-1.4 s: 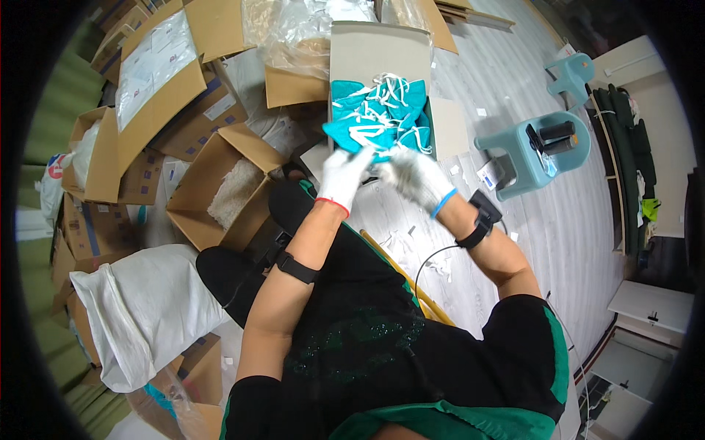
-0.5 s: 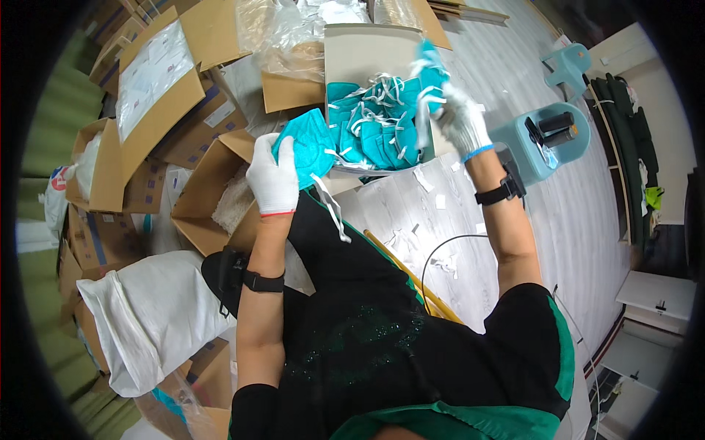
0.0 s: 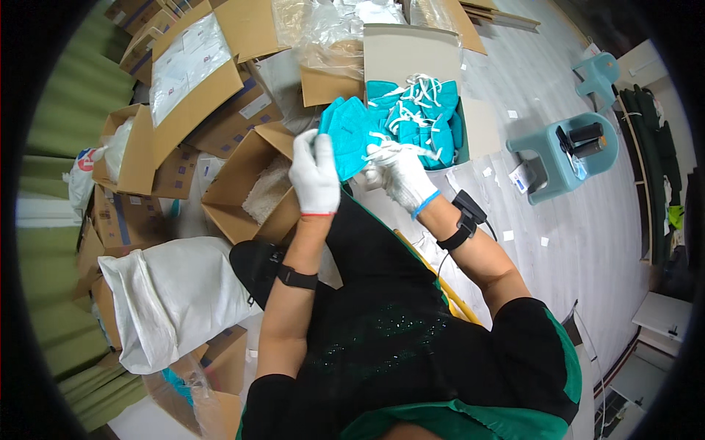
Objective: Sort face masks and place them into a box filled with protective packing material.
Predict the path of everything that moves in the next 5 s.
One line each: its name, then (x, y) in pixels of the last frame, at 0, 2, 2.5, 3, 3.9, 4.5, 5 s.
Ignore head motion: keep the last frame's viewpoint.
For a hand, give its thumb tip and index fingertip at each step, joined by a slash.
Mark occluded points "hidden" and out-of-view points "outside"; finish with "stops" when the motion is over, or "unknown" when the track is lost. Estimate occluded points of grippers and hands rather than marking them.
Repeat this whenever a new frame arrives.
stack of teal face masks: (346, 136) (239, 180) (223, 235) (237, 172) (240, 186) (262, 239) (131, 314)
bundle of white elastic straps: hidden hidden hidden (268, 216) (275, 164) (311, 138) (256, 175)
left hand: (329, 137)/(318, 133) (258, 176)/(253, 169) (221, 241)/(232, 223) (220, 209)/(250, 183) (252, 173)/(251, 180) (248, 242)/(251, 241) (124, 320)/(112, 327)
right hand: (373, 144)/(374, 148) (261, 116)/(258, 125) (245, 72)/(246, 81) (256, 168)/(259, 164) (271, 142)/(264, 147) (294, 114)/(295, 123) (239, 140)/(239, 154)

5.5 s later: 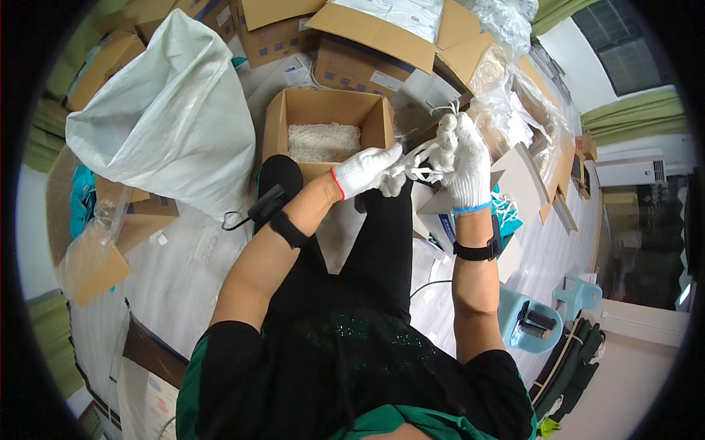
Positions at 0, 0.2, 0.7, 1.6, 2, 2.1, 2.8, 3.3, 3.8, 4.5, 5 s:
bundle of white elastic straps: (422, 161) (426, 161) (409, 229) (462, 230) (462, 243) (473, 220) (505, 200) (480, 207) (480, 202) (474, 223) (410, 341)
left hand: (397, 148)/(408, 171) (409, 172)/(408, 189) (396, 250)/(393, 244) (427, 182)/(432, 205) (461, 242)/(448, 241) (462, 233)/(450, 240) (392, 186)/(400, 197) (463, 231)/(446, 255) (465, 214)/(462, 224) (443, 251)/(440, 258) (369, 348)/(366, 343)
right hand: (467, 118)/(453, 120) (467, 122)/(451, 127) (400, 245)/(418, 246) (476, 207)/(471, 219) (463, 212)/(473, 227) (457, 203)/(472, 217) (522, 173)/(517, 190) (503, 161)/(505, 186) (516, 166)/(509, 186) (472, 195)/(460, 204) (423, 354)/(429, 334)

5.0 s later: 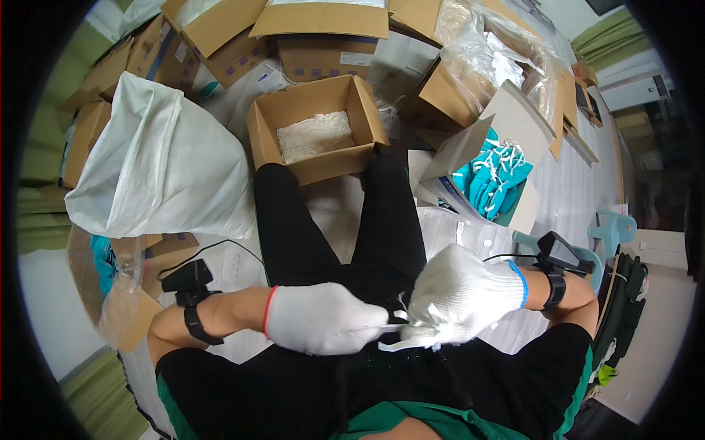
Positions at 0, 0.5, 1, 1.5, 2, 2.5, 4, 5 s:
bundle of white elastic straps: (405, 327) (386, 112) (309, 135) hidden hidden hidden hidden hidden
left hand: (363, 339)/(362, 335) (288, 136)/(291, 140) (270, 116)/(277, 125) (278, 119)/(281, 119) (283, 116)/(288, 116) (361, 143)/(370, 139) (478, 146)/(478, 145) (469, 144)/(467, 143)
right hand: (419, 340)/(426, 317) (380, 126)/(383, 123) (337, 136)/(338, 126) (356, 121)/(358, 130) (467, 159)/(467, 156) (501, 199)/(498, 190) (518, 203)/(517, 190) (494, 162)/(488, 167)

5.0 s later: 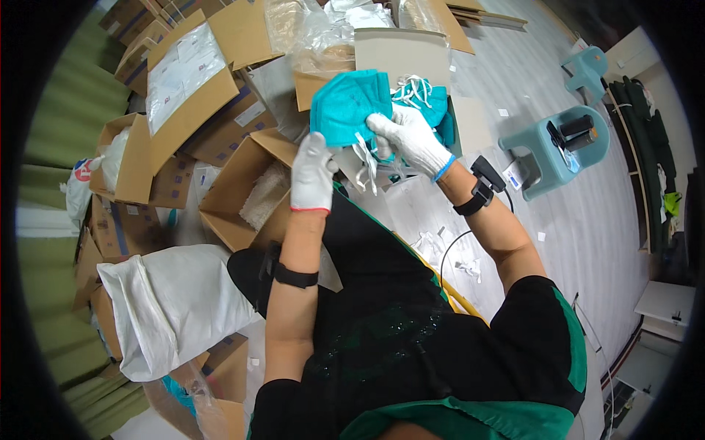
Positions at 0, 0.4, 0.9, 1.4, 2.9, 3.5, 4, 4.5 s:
stack of teal face masks: (350, 108) (323, 124) (304, 151) (283, 183) (83, 338) hidden hidden hidden
bundle of white elastic straps: hidden hidden hidden (316, 283) (266, 171) (226, 193) (250, 229) (340, 347)
left hand: (328, 134)/(336, 129) (305, 123)/(317, 125) (323, 156)/(322, 149) (261, 196)/(277, 229) (86, 349)/(86, 352) (204, 222)/(224, 195) (273, 234)/(282, 245) (303, 380)/(302, 380)
right hand: (372, 124)/(372, 132) (363, 120)/(362, 141) (324, 72)/(320, 78) (270, 174)/(252, 165) (259, 121)/(255, 134) (202, 138)/(201, 161) (250, 238)/(257, 227) (372, 339)/(370, 317)

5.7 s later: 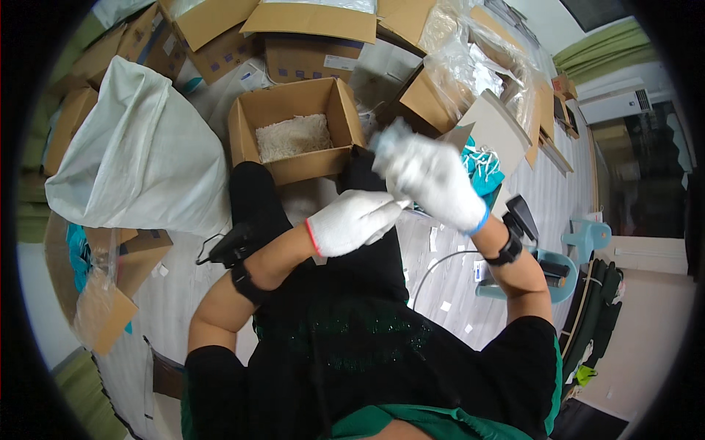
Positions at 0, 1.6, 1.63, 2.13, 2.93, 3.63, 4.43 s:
bundle of white elastic straps: (399, 165) (315, 111) (313, 112) hidden hidden hidden hidden
left hand: (399, 214)/(395, 226) (245, 106)/(252, 114) (246, 104)/(251, 114) (260, 125)/(265, 125) (318, 142)/(314, 134) (402, 189)/(406, 187) (462, 151)/(461, 143)
right hand: (394, 164)/(391, 166) (322, 112)/(328, 109) (320, 113)/(326, 110) (343, 131)/(341, 124) (468, 174)/(468, 162) (472, 200)/(477, 192) (470, 208)/(476, 192)

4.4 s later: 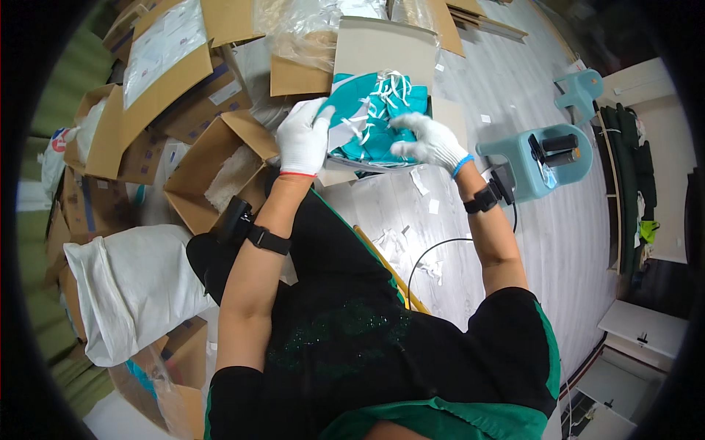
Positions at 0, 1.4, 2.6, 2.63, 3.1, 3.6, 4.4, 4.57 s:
stack of teal face masks: (350, 107) (285, 101) (222, 156) (223, 148) (232, 144) (209, 148) (217, 169) (230, 165)
left hand: (330, 109)/(327, 100) (258, 114)/(264, 99) (157, 134)/(174, 122) (164, 129)/(183, 117) (243, 146)/(244, 135) (185, 186)/(189, 183) (221, 190)/(230, 182) (207, 173)/(221, 164)
right hand: (401, 150)/(399, 127) (297, 121)/(292, 116) (217, 178)/(223, 180) (214, 178)/(222, 180) (227, 164)/(232, 157) (218, 172)/(217, 134) (222, 179)/(233, 186) (223, 195)/(221, 182)

